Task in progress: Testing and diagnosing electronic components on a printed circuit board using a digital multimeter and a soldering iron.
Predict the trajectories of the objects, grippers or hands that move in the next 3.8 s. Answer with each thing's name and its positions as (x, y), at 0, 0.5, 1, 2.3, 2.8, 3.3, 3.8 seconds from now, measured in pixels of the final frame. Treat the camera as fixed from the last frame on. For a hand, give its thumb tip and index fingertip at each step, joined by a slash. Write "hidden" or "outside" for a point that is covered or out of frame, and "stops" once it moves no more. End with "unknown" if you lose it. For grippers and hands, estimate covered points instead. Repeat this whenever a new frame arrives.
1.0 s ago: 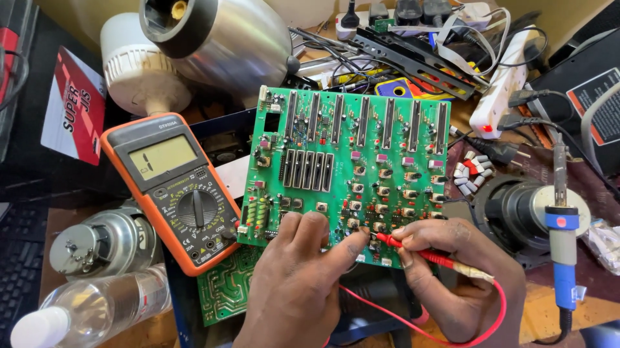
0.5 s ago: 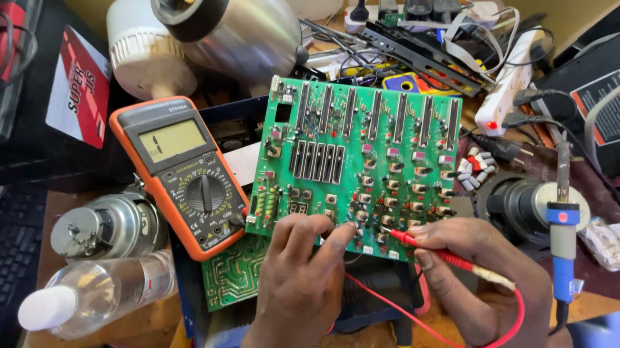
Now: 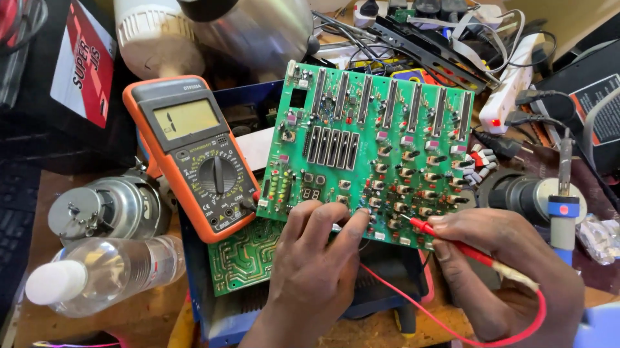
red multimeter test probe: (470, 252) (471, 282) hidden (453, 256) (451, 239) (463, 234) (456, 235)
left hand: (353, 239)/(365, 214) (358, 245)/(365, 217) (349, 237)/(362, 216) (345, 243)/(365, 226) (358, 244)/(368, 220) (386, 224)/(383, 221) (375, 232)/(390, 213)
right hand: (442, 240)/(438, 232) (434, 264)/(436, 253) (499, 339)/(509, 338) (432, 250)/(421, 225) (426, 230)/(428, 226) (436, 228)/(439, 224) (430, 229)/(432, 225)

